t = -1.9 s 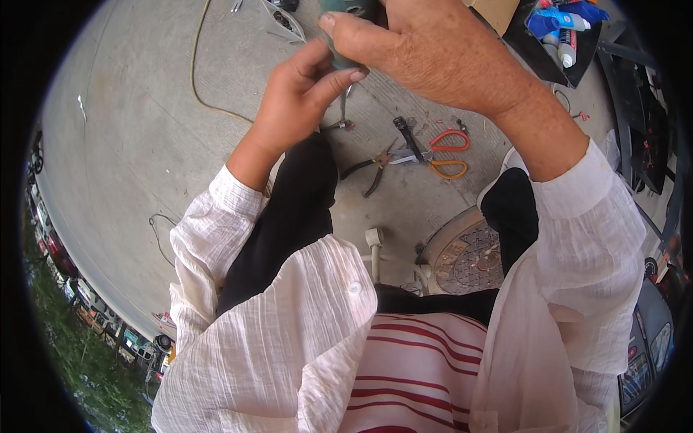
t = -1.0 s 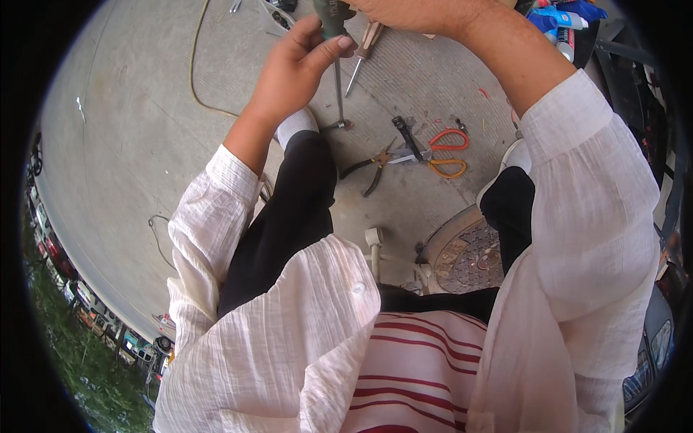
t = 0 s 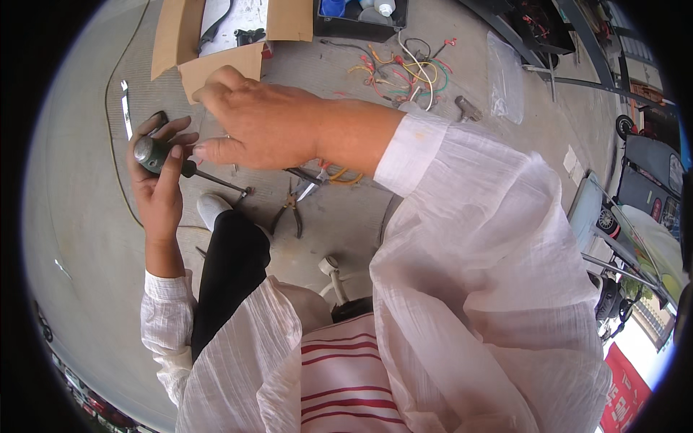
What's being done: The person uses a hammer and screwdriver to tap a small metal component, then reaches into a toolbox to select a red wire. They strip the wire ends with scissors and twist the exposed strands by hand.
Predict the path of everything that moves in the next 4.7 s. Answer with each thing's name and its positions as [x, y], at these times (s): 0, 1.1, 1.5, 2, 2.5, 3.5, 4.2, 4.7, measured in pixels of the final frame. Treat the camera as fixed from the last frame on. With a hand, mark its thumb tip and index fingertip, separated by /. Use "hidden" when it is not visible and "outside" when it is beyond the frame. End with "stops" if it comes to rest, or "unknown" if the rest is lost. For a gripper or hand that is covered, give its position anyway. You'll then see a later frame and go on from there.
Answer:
green-handled long screwdriver: [188, 169] [189, 167] [156, 161] [153, 184] [157, 186] [122, 182] [141, 152] [191, 112]
rusty hammer with metal handle: [462, 115] [489, 125] [539, 30] [119, 164] hidden [253, 134] [292, 130] [287, 103]
left hand: [178, 149]/[167, 118] [183, 134]/[179, 141] [169, 135]/[168, 148] [163, 169]/[163, 173] [169, 176]/[166, 182] [129, 160]/[130, 168] [155, 132]/[153, 143] [213, 110]/[203, 111]
right hand: [207, 147]/[215, 98] [486, 124]/[488, 137] [512, 49]/[508, 64] [123, 203]/[157, 183] unknown

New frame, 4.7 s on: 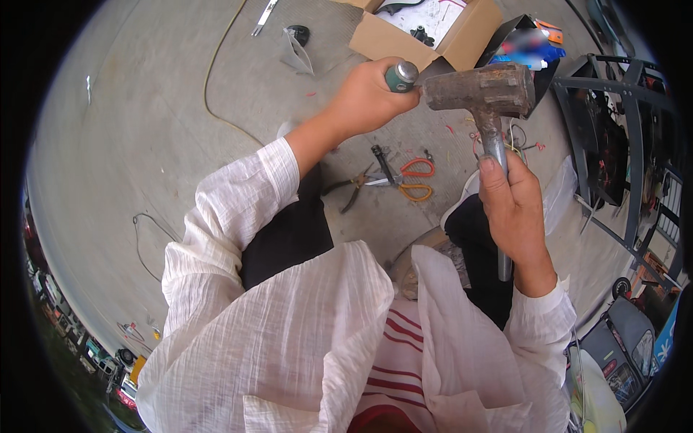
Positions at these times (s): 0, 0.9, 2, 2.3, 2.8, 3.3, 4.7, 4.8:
green-handled long screwdriver: [398, 79] [375, 103] [367, 109] [370, 113] [342, 107] [307, 103] [342, 83] [321, 77]
rusty hammer with metal handle: [494, 146] [493, 152] [524, 142] [478, 157] [453, 176] [504, 204] [531, 196] [535, 196]
left hand: [419, 94]/[406, 87] [398, 116]/[385, 109] [387, 119]/[375, 109] [390, 126]/[380, 114] [371, 124]/[358, 117] [340, 100]/[328, 104] [389, 55]/[379, 65] [329, 26]/[321, 46]
right hand: [482, 161]/[480, 174] [480, 154]/[486, 173] [486, 157]/[488, 165] [462, 172]/[469, 185] [441, 186]/[455, 199] [499, 204]/[492, 226] [530, 192]/[510, 217] [538, 195]/[516, 219]

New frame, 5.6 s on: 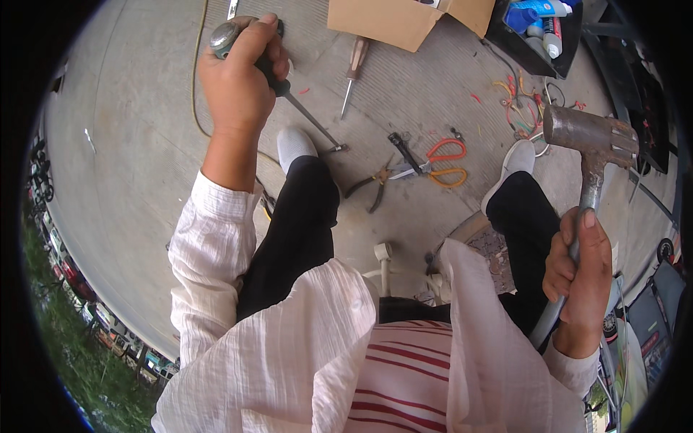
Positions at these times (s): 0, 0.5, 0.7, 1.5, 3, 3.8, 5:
green-handled long screwdriver: [284, 91] [294, 83] [295, 84] [290, 82] [273, 135] [284, 138] [468, 215]
rusty hammer with metal handle: [589, 204] [580, 200] [580, 200] [578, 200] hidden [327, 199] [553, 220]
left hand: [266, 24]/[268, 35] [284, 13]/[284, 24] [288, 12]/[288, 25] [281, 9]/[277, 26] [294, 128]/[282, 126] [303, 135]/[286, 135] [462, 228]/[465, 209]

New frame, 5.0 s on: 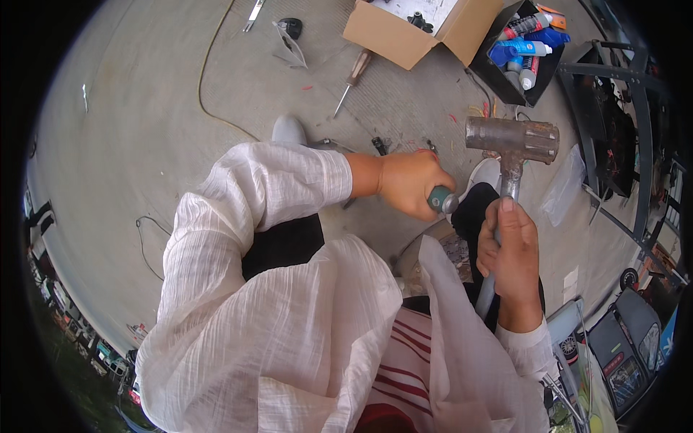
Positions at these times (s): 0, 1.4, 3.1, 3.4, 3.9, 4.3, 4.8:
green-handled long screwdriver: [437, 198] [285, 79] [289, 180] [301, 205] [356, 190] [422, 181] [422, 181]
rusty hammer with metal handle: [508, 195] [503, 189] [524, 219] [536, 243] [529, 276] [527, 264] [487, 243]
left hand: [431, 208]/[435, 194] [313, 61]/[303, 68] [280, 171]/[280, 173] [274, 216]/[272, 209] [323, 221]/[313, 201] [349, 193]/[340, 176] [310, 148]/[308, 142]
right hand: [508, 197]/[493, 226] [491, 192]/[487, 218] [537, 252]/[516, 270] [553, 286]/[521, 299] [556, 281]/[527, 294] [553, 264]/[528, 277] [493, 227]/[488, 245]

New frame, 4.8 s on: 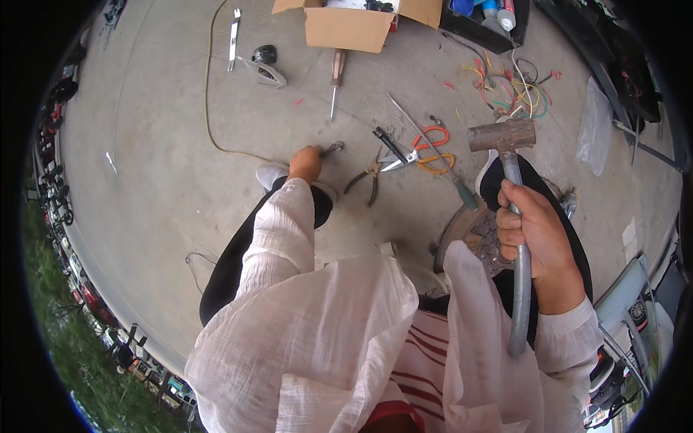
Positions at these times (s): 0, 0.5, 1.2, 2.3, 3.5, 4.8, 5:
rusty hammer with metal handle: [516, 206] [416, 199] [416, 206] [392, 222] [418, 270] stops
small black metal lever: [328, 150] [262, 92] [334, 189] hidden hidden hidden hidden
left hand: [323, 157]/[320, 152] [256, 93]/[279, 106] [330, 158]/[348, 160] [227, 96]/[270, 70] [307, 55]/[328, 50] [355, 72]/[368, 75] [358, 73]/[368, 76]
right hand: [508, 181]/[509, 204] [406, 201]/[413, 206] [419, 239]/[417, 233] [419, 235]/[417, 226] [423, 238]/[438, 211] [392, 226]/[401, 204] [387, 228]/[399, 204]

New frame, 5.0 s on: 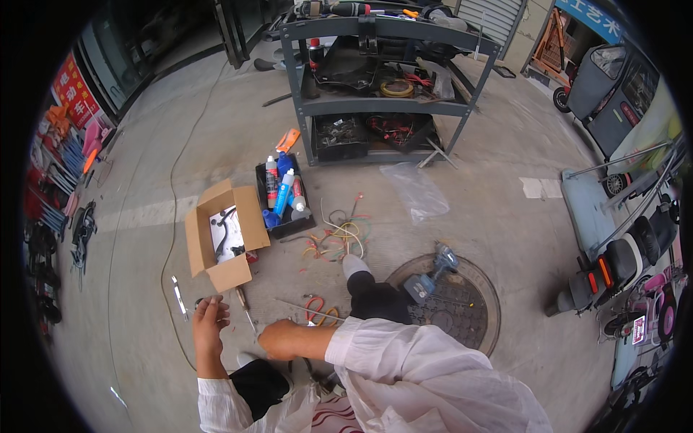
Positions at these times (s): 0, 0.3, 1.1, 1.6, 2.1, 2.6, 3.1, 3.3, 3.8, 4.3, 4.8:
left hand: [214, 300]/[221, 299] [216, 298]/[223, 298] [220, 298]/[227, 299] [222, 300]/[228, 300] [227, 301]/[231, 300] [230, 303]/[233, 301] [225, 309]/[228, 306] [224, 312]/[227, 308] [206, 306]/[212, 304] [199, 300]/[204, 302] [206, 297]/[210, 297]
right hand: [274, 358]/[276, 346] [273, 359]/[275, 346] [275, 360]/[277, 347] [273, 360]/[277, 348] [274, 360]/[278, 348] [275, 360]/[278, 348] [273, 366]/[274, 352] [281, 368]/[280, 354] [282, 355]/[283, 340] [268, 343]/[269, 327] [271, 342]/[272, 327]

